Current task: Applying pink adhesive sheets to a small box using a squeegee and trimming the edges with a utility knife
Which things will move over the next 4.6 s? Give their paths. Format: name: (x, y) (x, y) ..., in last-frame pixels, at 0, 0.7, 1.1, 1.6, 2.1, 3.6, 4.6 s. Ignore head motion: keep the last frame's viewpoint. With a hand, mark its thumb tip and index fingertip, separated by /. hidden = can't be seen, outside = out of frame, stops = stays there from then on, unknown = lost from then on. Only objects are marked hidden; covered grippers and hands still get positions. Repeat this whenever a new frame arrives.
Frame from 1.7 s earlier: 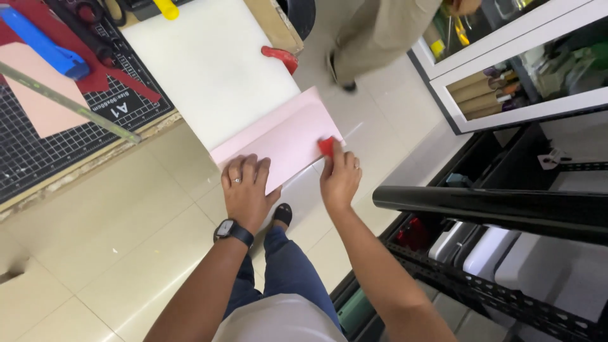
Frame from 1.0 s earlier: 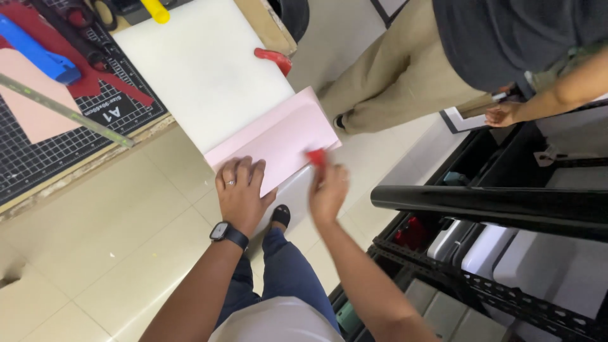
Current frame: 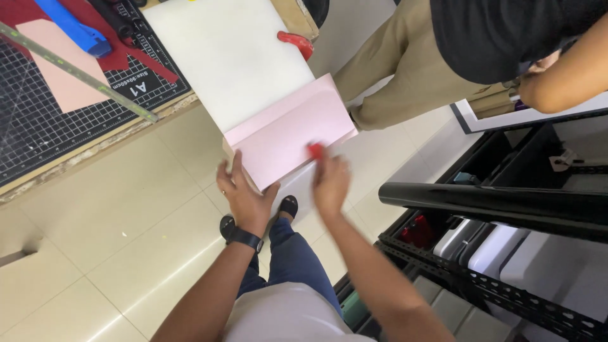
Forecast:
red squeegee: (315, 151) (265, 184) (275, 174) (269, 179) (289, 165) (232, 152) (265, 178)
left hand: (277, 187)/(238, 153) (263, 196)/(233, 165) (249, 185)/(238, 163) (252, 170)/(235, 164) (249, 166)/(233, 163) (225, 170)/(236, 162) (230, 170)/(237, 164)
right hand: (320, 163)/(320, 148) (274, 197)/(270, 180) (283, 185)/(280, 170) (278, 194)/(270, 174) (296, 176)/(291, 159) (245, 150)/(233, 146) (275, 178)/(266, 175)

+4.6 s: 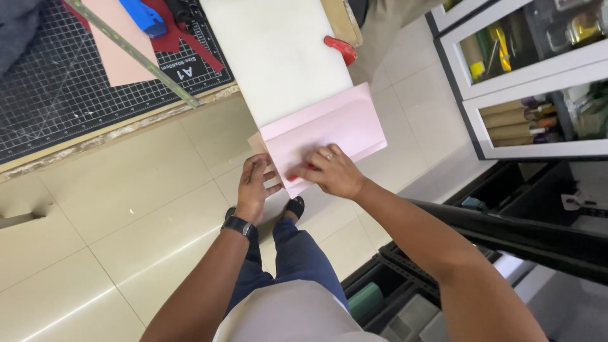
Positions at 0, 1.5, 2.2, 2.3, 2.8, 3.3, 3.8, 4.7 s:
red squeegee: (295, 175) (293, 184) (339, 118) (355, 109) (284, 135) (312, 152) (385, 137) (364, 146)
left hand: (263, 162)/(269, 156) (262, 162)/(268, 155) (262, 161)/(268, 157) (263, 161)/(268, 155) (267, 159)/(269, 154) (270, 155)/(268, 154) (281, 154)/(271, 151) (338, 139)/(352, 126)
right hand: (306, 177)/(296, 172) (301, 181)/(294, 180) (344, 137)/(348, 131) (354, 125)/(366, 109) (291, 155)/(288, 128) (306, 139)/(317, 162) (383, 148)/(395, 135) (365, 152)/(371, 137)

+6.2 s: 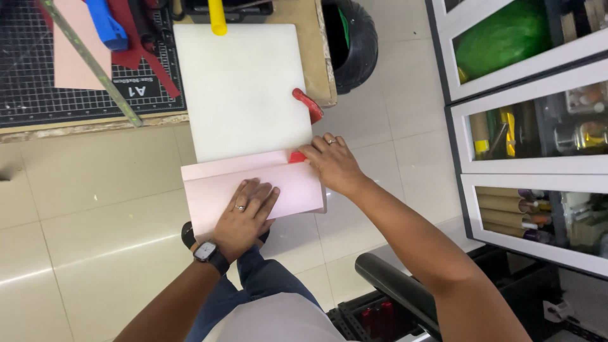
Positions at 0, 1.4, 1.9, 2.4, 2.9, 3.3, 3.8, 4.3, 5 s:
red squeegee: (298, 156) (227, 167) (283, 163) (314, 177) (314, 205) (310, 187) (295, 157) (280, 152) (291, 200)
left hand: (276, 217)/(281, 190) (264, 219)/(266, 200) (268, 221)/(268, 197) (273, 219)/(275, 195) (273, 219)/(276, 195) (274, 219)/(277, 195) (277, 219)/(277, 195) (276, 222)/(273, 190) (248, 227)/(242, 188)
right hand: (308, 162)/(303, 154) (238, 173)/(226, 160) (288, 170)/(283, 154) (322, 184)/(318, 174) (326, 208)/(317, 203) (318, 190)/(310, 182) (304, 161)/(297, 153) (287, 164)/(283, 139) (291, 215)/(295, 197)

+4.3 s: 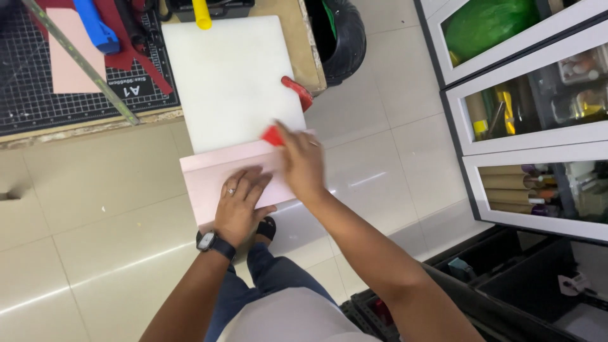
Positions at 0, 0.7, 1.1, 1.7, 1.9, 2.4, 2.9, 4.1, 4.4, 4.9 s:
red squeegee: (274, 136) (289, 184) (260, 192) (299, 184) (245, 206) (292, 197) (297, 193) (228, 213) (264, 198) (229, 182)
box covered in pink sheet: (249, 178) (251, 173) (251, 172) (251, 175) (258, 175) (262, 173) stops
left hand: (276, 206)/(270, 175) (250, 214)/(240, 175) (236, 217)/(229, 177) (221, 222)/(178, 184) (228, 219)/(188, 182) (232, 218)/(192, 182) (231, 218)/(190, 181) (230, 217)/(194, 179) stops
right hand: (282, 148)/(275, 122) (291, 199)/(292, 180) (261, 208)/(261, 186) (303, 198)/(304, 180) (249, 225)/(251, 202) (291, 213)/(299, 195) (298, 207)/(307, 188) (237, 228)/(235, 207) (269, 226)/(268, 198) (236, 202)/(232, 178)

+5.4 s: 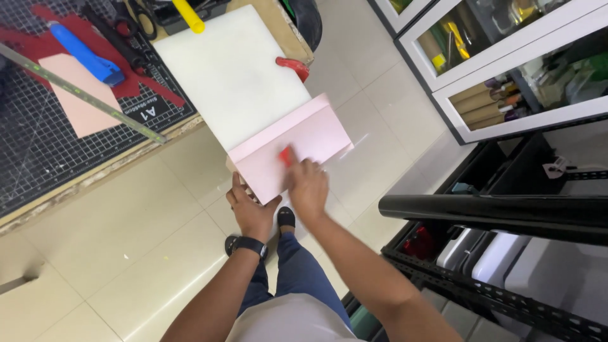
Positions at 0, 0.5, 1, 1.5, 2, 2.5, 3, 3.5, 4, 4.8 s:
red squeegee: (286, 156) (293, 140) (332, 124) (319, 145) (287, 165) (231, 163) (261, 164) (331, 134) (335, 136) (301, 98)
box covered in pink sheet: (290, 148) (289, 150) (290, 148) (295, 146) (294, 149) (292, 148) (296, 148) (289, 151) (282, 158) (284, 157)
left hand: (278, 197)/(233, 173) (276, 200)/(232, 176) (280, 198)/(236, 175) (248, 193)/(244, 179) (248, 179)/(243, 179) (245, 181)/(245, 180) (234, 178)/(245, 178) (256, 172)/(236, 182) (319, 170)/(310, 150) (316, 170)/(311, 148)
right hand: (292, 172)/(289, 154) (306, 158)/(303, 146) (333, 135)/(341, 116) (331, 162)/(326, 158) (304, 183)/(294, 172) (257, 172)/(240, 153) (278, 178)/(272, 166) (341, 152)/(338, 151) (339, 142)/(333, 122) (312, 102)/(297, 91)

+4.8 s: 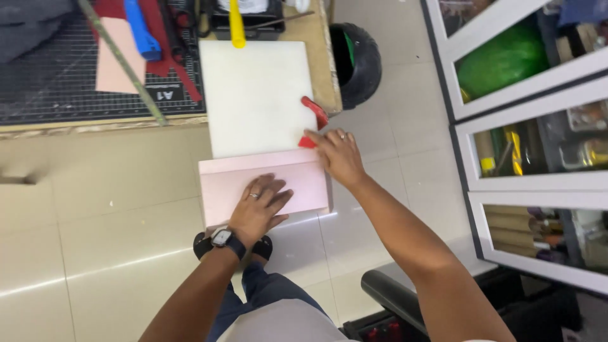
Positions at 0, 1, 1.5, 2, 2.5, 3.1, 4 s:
red squeegee: (308, 142) (275, 110) stops
box covered in pink sheet: (264, 187) (272, 201) (196, 307) outside outside outside outside
dark grey cloth: (30, 24) (30, 24) (30, 24) (30, 24) (30, 24) (13, 9) outside
left hand: (289, 214)/(292, 191) (198, 207)/(201, 198) (73, 338)/(108, 310) outside outside outside outside
right hand: (317, 149)/(306, 133) (328, 169)/(326, 163) (273, 262)/(270, 257) outside outside (13, 65)/outside outside

